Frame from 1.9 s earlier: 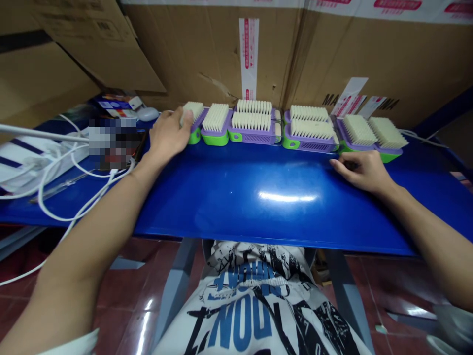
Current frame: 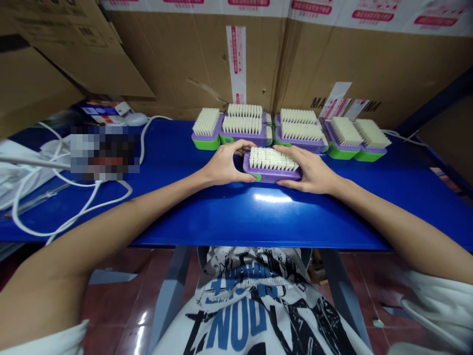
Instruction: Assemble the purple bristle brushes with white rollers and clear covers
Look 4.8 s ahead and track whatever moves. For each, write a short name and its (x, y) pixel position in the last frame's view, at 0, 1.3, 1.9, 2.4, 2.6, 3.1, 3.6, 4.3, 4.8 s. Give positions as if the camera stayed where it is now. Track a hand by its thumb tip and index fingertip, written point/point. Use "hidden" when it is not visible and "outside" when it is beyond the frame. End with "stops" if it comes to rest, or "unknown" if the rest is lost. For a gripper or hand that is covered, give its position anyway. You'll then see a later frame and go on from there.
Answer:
purple bristle brush: (272, 164) (261, 153) (260, 161) (261, 169) (261, 169) (266, 173) (266, 176) (259, 165) (263, 166)
green end cap: (253, 176) (280, 162) (269, 178) (274, 185) (273, 186) (279, 190) (279, 195) (277, 177) (279, 172)
left hand: (255, 180)/(257, 149) (252, 172)/(272, 142) (257, 182)/(262, 133) (261, 187)/(257, 149) (259, 189)/(258, 151) (262, 193)/(261, 159) (262, 195)/(261, 161) (258, 182)/(250, 156) (261, 181)/(255, 151)
right hand: (276, 185)/(270, 147) (280, 175)/(283, 134) (281, 183)/(266, 173) (269, 191)/(267, 145) (269, 193)/(262, 144) (276, 195)/(276, 167) (278, 198)/(275, 170) (275, 182)/(274, 153) (277, 177)/(269, 149)

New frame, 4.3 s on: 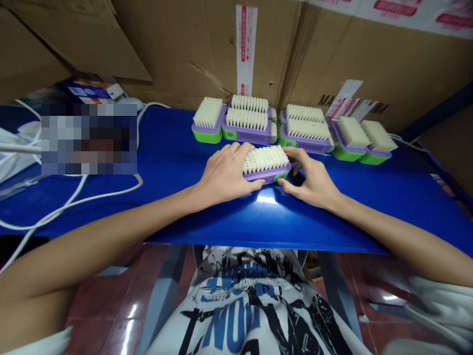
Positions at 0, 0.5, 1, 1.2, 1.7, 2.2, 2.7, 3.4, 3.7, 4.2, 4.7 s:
purple bristle brush: (265, 163) (269, 164) (269, 162) (270, 169) (257, 171) (251, 161) (275, 173) (277, 189) (278, 197) stops
green end cap: (282, 176) (285, 171) (287, 167) (293, 180) (301, 176) (343, 170) stops
clear plastic cover: hidden hidden hidden hidden hidden hidden (241, 168) (236, 184) (235, 192) (235, 189) (234, 184)
white roller: hidden hidden hidden hidden hidden hidden (243, 167) (238, 183) (237, 191) (237, 187) (237, 182)
left hand: (261, 180)/(254, 152) (264, 180)/(260, 147) (262, 179)/(258, 146) (260, 187)/(267, 154) (243, 185)/(259, 156) (234, 177)/(247, 136) (246, 187)/(261, 147) (237, 205)/(249, 173) (235, 211)/(249, 178) (245, 210)/(252, 177) (251, 189)/(254, 170)
right hand: (279, 181)/(280, 150) (281, 176)/(275, 146) (287, 176)/(280, 141) (281, 193)/(277, 146) (294, 195)/(285, 162) (333, 185)/(320, 162) (277, 196)/(274, 147) (280, 210)/(266, 174) (282, 215)/(267, 177) (279, 212)/(265, 176) (281, 213)/(265, 194)

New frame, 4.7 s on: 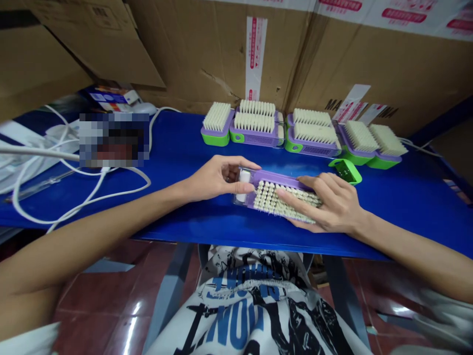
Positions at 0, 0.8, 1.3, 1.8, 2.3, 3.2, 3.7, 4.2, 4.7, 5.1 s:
purple bristle brush: (284, 197) (273, 179) (294, 159) (263, 175) (263, 182) (260, 191) (253, 187) (246, 170) (267, 176) (268, 171)
clear plastic cover: (242, 186) (242, 146) (323, 155) (305, 161) (307, 177) (307, 187) (330, 175) (320, 186) stops
white roller: (244, 184) (247, 147) (309, 157) (298, 162) (299, 177) (298, 188) (288, 186) (285, 153) (294, 171) (317, 157)
left hand: (258, 191)/(260, 172) (270, 162)/(258, 118) (317, 161)/(329, 114) (284, 186)/(276, 158) (284, 190)/(276, 167) (282, 201)/(272, 182) (270, 190)/(261, 170) (268, 150)/(259, 160) (277, 183)/(291, 167) (288, 176)/(303, 176)
right hand: (287, 216)/(272, 196) (289, 214)/(298, 174) (297, 176)/(299, 136) (295, 177)/(289, 148) (288, 190)/(293, 171) (285, 206)/(296, 179) (299, 181)/(318, 171) (298, 160)/(294, 148) (291, 180)/(282, 163) (297, 180)/(293, 172)

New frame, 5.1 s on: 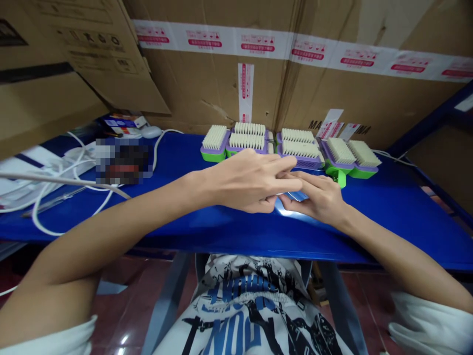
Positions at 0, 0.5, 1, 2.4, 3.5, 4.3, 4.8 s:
purple bristle brush: (256, 183) (257, 179) (253, 182) (182, 157) (196, 139) (195, 141) (217, 140)
purple bristle brush: (215, 140) (215, 140) (215, 140) (215, 140) (215, 140) (207, 174) (203, 191)
green end cap: (213, 157) (213, 157) (213, 157) (213, 157) (213, 157) (206, 195) (203, 215)
white roller: (296, 169) (318, 155) (291, 175) (285, 189) (277, 191) (272, 183) (269, 184)
left hand: (273, 187)/(285, 186) (267, 147)/(268, 146) (240, 169)/(231, 164) (185, 167)/(192, 149) (211, 150)/(198, 116) (189, 130)/(192, 133) (212, 143)/(214, 133)
right hand: (280, 190)/(277, 183) (305, 158)/(312, 149) (289, 185)/(279, 181) (280, 197)/(272, 192) (268, 198)/(263, 178) (274, 193)/(267, 179) (270, 204)/(260, 195)

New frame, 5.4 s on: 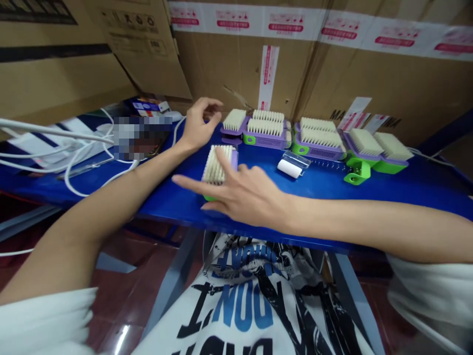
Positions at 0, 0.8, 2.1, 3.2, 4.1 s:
purple bristle brush: (220, 167) (263, 169) (272, 176) (262, 170) (259, 167)
green end cap: (212, 198) (280, 186) (293, 194) hidden (357, 193)
clear plastic cover: hidden (233, 163) (245, 167) hidden hidden
left hand: (225, 115)/(224, 110) (243, 182)/(262, 152) (257, 195)/(263, 162) (261, 188)/(249, 160) (248, 185)/(256, 156)
right hand: (208, 200)/(189, 178) (270, 193)/(272, 156) (284, 203)/(288, 169) (274, 180)/(272, 151) (337, 207)/(338, 179)

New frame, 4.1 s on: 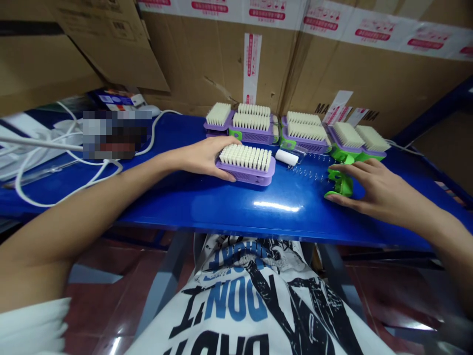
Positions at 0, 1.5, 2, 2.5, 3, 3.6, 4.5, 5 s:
purple bristle brush: (246, 163) hidden (326, 110) (346, 99) (314, 118) (284, 148) (274, 156) (269, 165)
clear plastic cover: (297, 151) (297, 151) (297, 151) (299, 147) (274, 150) (232, 149) (227, 146) (226, 146)
clear plastic cover: hidden (232, 146) (218, 146) (220, 148) (223, 151) hidden hidden hidden
left hand: (236, 182)/(243, 151) (234, 158)/(238, 141) (219, 156)/(226, 138) (287, 146)/(298, 151) (255, 141)/(275, 146) (228, 155)/(239, 146) (232, 149)/(229, 145) (218, 152)/(232, 140)

